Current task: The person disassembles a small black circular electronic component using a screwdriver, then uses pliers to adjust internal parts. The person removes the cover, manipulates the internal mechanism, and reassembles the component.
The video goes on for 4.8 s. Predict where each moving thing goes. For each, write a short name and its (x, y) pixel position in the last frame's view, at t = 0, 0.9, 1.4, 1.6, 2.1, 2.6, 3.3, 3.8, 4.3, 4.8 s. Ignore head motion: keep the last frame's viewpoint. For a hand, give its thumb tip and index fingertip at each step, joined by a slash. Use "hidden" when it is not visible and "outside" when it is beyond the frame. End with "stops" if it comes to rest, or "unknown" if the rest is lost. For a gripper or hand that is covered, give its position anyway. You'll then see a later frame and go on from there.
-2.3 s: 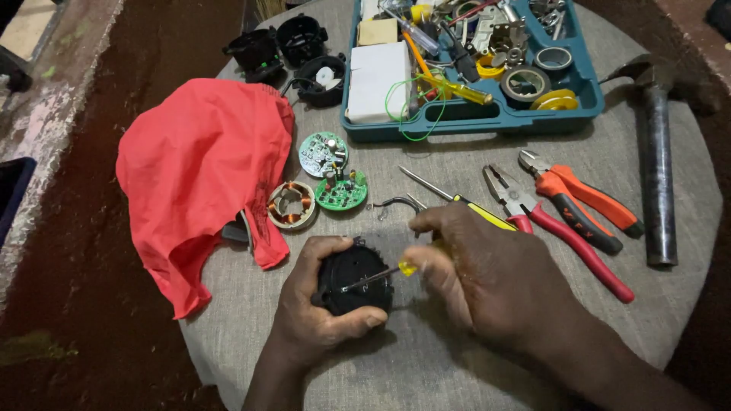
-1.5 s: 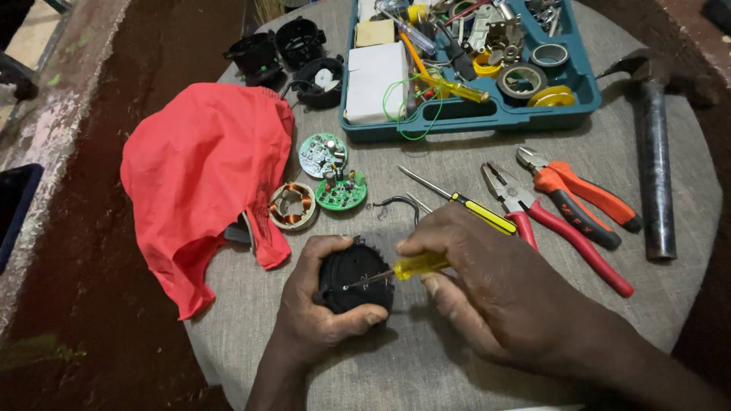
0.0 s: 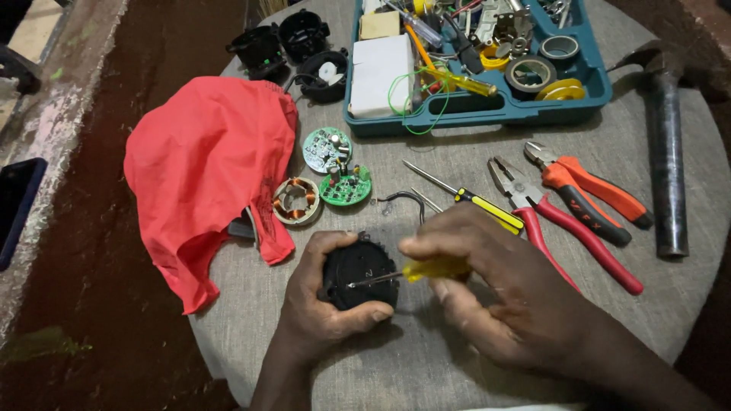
black round plastic component: (360, 277) (372, 268) (375, 269) (371, 270) (377, 272) (357, 260) (348, 256) (349, 257) (357, 261) (356, 263)
screwdriver with translucent yellow handle: (408, 273) (410, 377) (410, 377) (425, 368) (470, 246) (401, 254) (390, 250) (393, 248) (462, 117) (529, 34)
tiny silver screw: (349, 285) (382, 271) (384, 273) (382, 274) (379, 277) (366, 271) (361, 264) hidden hidden hidden
left hand: (387, 312)/(353, 241) (398, 263)/(348, 240) (407, 264)/(352, 240) (393, 261)/(347, 242) (416, 307)/(366, 229) (385, 275)/(346, 227) (379, 276)/(337, 220) (387, 268)/(337, 220) (396, 278)/(337, 226) (394, 287)/(338, 230)
right hand: (438, 284)/(406, 245) (400, 305)/(407, 248) (451, 332)/(423, 325) outside/(398, 399) (463, 267)/(474, 205) (375, 264)/(382, 269) (375, 270)/(369, 271) (364, 265)/(366, 273) (439, 118)/(437, 127) (494, 39)/(499, 30)

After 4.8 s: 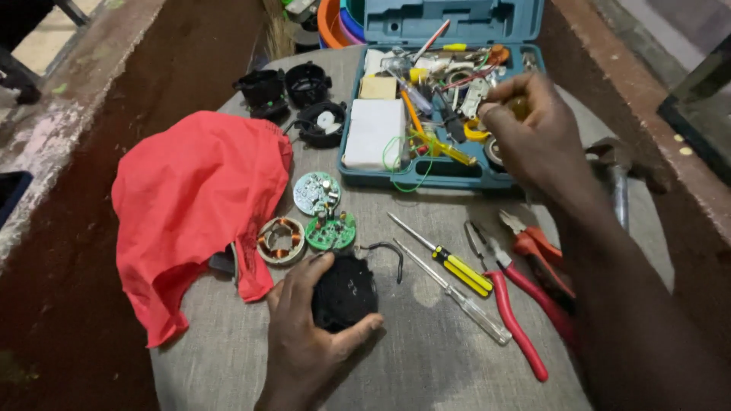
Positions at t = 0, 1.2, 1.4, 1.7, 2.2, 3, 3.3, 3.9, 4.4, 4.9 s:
black round plastic component: (344, 293) (337, 286) (336, 286) (335, 285) (337, 293) (332, 299) (330, 296) (330, 290) (329, 279) (331, 277)
screwdriver with translucent yellow handle: (516, 110) (367, 239) (365, 241) (370, 242) (376, 251) (394, 278) (392, 279) (396, 285) (395, 259) (404, 255)
left hand: (378, 320)/(331, 259) (372, 305)/(317, 248) (372, 307)/(317, 249) (369, 307)/(317, 248) (364, 316)/(327, 254) (350, 328)/(340, 259) (348, 323)/(343, 257) (349, 321)/(342, 254) (350, 307)/(333, 245) (351, 306)/(333, 243)
right hand: (486, 108)/(491, 102) (362, 227)/(364, 221) (360, 234)/(359, 228) (359, 234)/(375, 225) (377, 244)/(379, 243) (393, 274)/(390, 306) (390, 285)/(398, 303) (386, 310)/(387, 291) (391, 250)/(390, 261) (400, 257)/(392, 248)

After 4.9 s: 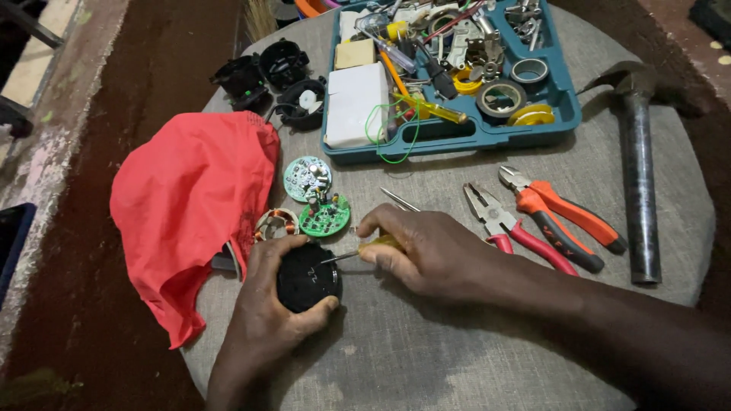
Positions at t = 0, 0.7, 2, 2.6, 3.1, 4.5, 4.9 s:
right hand: (365, 252)/(362, 241) (370, 237)/(368, 235) (369, 245)/(360, 237) (377, 277)/(370, 266) (376, 265)/(358, 249) (364, 255)/(365, 235) (378, 261)/(370, 254)

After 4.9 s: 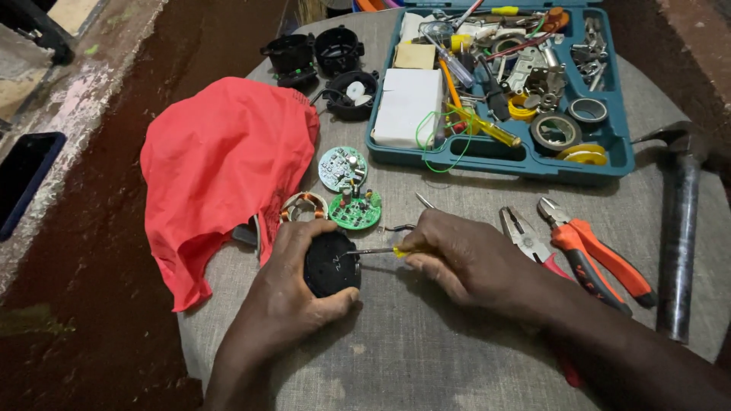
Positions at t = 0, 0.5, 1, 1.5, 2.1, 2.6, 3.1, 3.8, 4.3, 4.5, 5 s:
right hand: (413, 261)/(406, 253) (409, 264)/(404, 255) (412, 271)/(394, 258) (413, 246)/(408, 253) (411, 242)/(401, 241) (416, 269)/(393, 247) (418, 261)/(403, 240) (417, 251)/(409, 248) (415, 261)/(399, 250) (413, 257)/(399, 241) (412, 266)/(393, 254)

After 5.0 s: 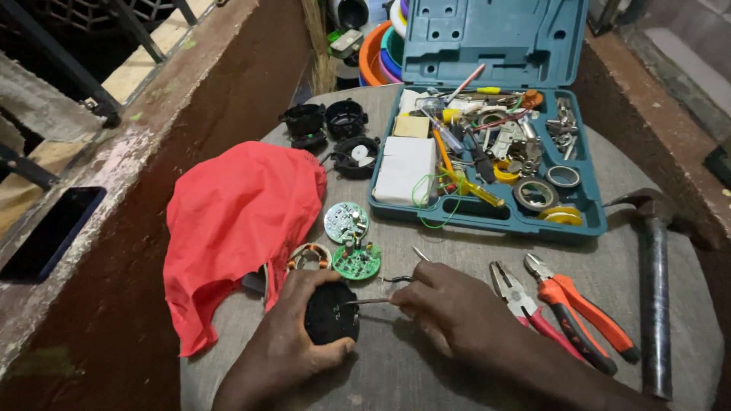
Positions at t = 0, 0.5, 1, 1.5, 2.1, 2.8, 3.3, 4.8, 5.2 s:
screwdriver with translucent yellow handle: (397, 299) (396, 301) (403, 301) (398, 290) (398, 292) (397, 293) (398, 293) (402, 289) (398, 283)
right hand: (409, 314)/(392, 302) (412, 315)/(392, 302) (412, 303)/(402, 295) (407, 293)/(406, 288) (409, 297)/(407, 282) (410, 302)/(403, 264) (414, 304)/(396, 267) (416, 292)/(402, 272) (409, 285)/(409, 268)

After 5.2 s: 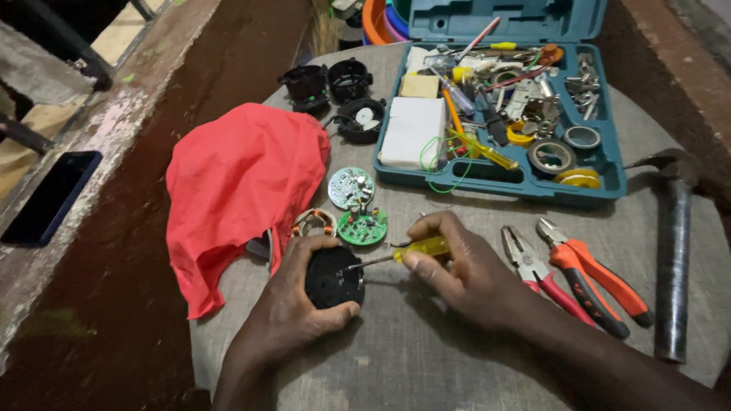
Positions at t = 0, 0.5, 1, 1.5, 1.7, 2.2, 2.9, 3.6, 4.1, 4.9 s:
right hand: (410, 258)/(410, 241) (419, 266)/(405, 256) (422, 271)/(402, 261) (432, 281)/(403, 245) (419, 263)/(411, 221) (413, 260)/(410, 230) (419, 268)/(399, 226) (410, 256)/(409, 202) (419, 263)/(404, 229) (357, 274)/(358, 267)

